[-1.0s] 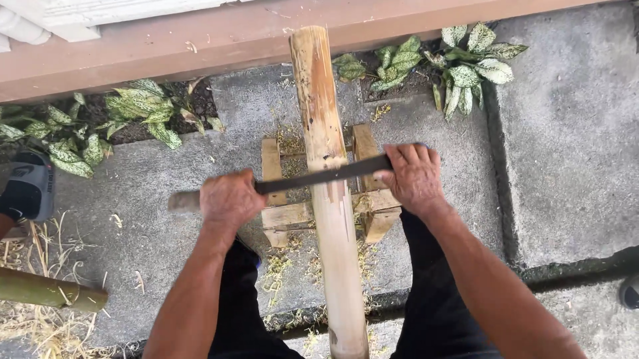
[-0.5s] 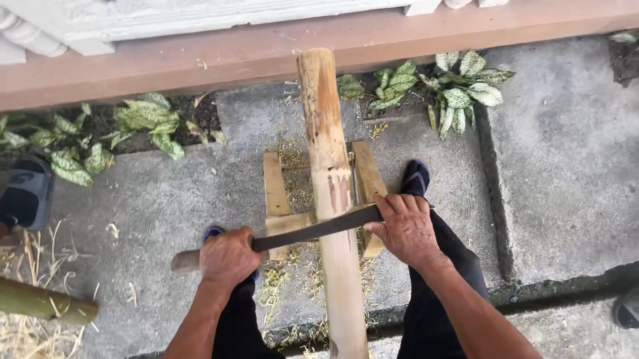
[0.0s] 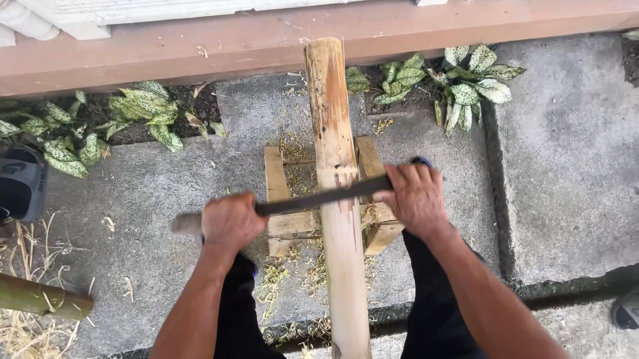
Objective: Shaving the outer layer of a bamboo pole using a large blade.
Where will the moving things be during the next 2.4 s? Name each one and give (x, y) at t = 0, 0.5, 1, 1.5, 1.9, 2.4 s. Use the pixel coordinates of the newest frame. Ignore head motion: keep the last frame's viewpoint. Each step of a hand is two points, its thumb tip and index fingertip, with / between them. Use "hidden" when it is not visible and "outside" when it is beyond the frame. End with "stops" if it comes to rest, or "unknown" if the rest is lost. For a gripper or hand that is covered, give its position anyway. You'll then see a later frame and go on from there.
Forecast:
long dark machete blade with wooden handle: (305, 202) (305, 229) (306, 187) (308, 207) (307, 217) (302, 207)
left hand: (263, 209)/(246, 219) (268, 245)/(251, 239) (273, 211)/(255, 202) (270, 213)/(250, 213) (271, 227)/(255, 223) (266, 214)/(247, 215)
right hand: (375, 194)/(389, 165) (370, 225)/(386, 191) (367, 178)/(381, 149) (369, 204)/(390, 174) (370, 214)/(390, 183) (375, 203)/(393, 172)

